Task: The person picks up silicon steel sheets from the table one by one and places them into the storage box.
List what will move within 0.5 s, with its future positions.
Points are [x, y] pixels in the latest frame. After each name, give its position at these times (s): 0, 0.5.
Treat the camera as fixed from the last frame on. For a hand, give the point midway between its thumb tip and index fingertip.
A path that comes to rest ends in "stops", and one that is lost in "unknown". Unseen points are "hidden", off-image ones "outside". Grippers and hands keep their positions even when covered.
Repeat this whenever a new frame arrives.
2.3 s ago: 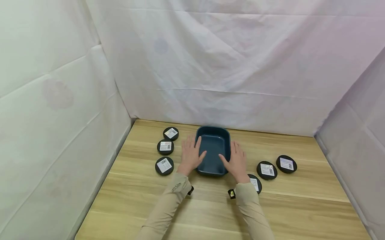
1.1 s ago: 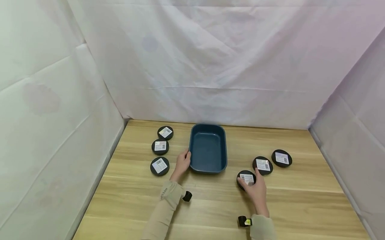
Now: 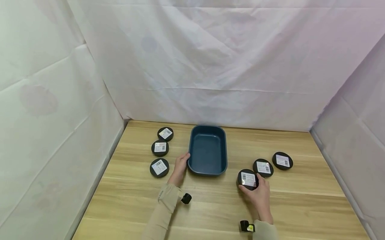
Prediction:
black round steel sheet with white label: [248, 180] [246, 164]
right hand: [250, 182] [248, 166]

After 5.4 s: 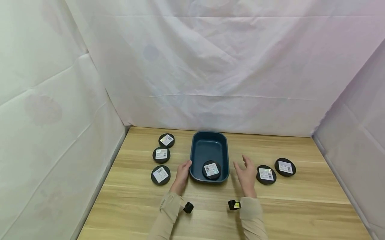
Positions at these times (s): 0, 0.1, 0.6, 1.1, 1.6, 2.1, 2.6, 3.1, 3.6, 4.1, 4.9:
black round steel sheet with white label: [266, 175] [266, 175] [265, 174] [266, 174] [266, 174] [267, 169] [270, 159] [268, 151] [248, 145] [221, 148] [213, 151]
right hand: [239, 160] [244, 162] [266, 172] [269, 175] [268, 177] [270, 173] [273, 161] [270, 152] [250, 147] [223, 148] [214, 152]

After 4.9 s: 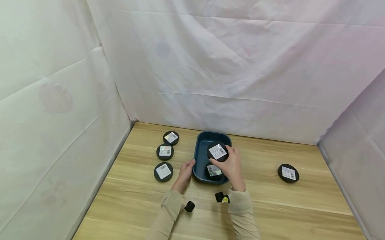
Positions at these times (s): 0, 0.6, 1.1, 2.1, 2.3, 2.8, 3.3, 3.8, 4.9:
black round steel sheet with white label: [218, 152] [215, 159] [213, 164] [213, 167] stops
right hand: [219, 153] [217, 160] [215, 165] [215, 170] [215, 169] [230, 158] [254, 165] [279, 177] [294, 176]

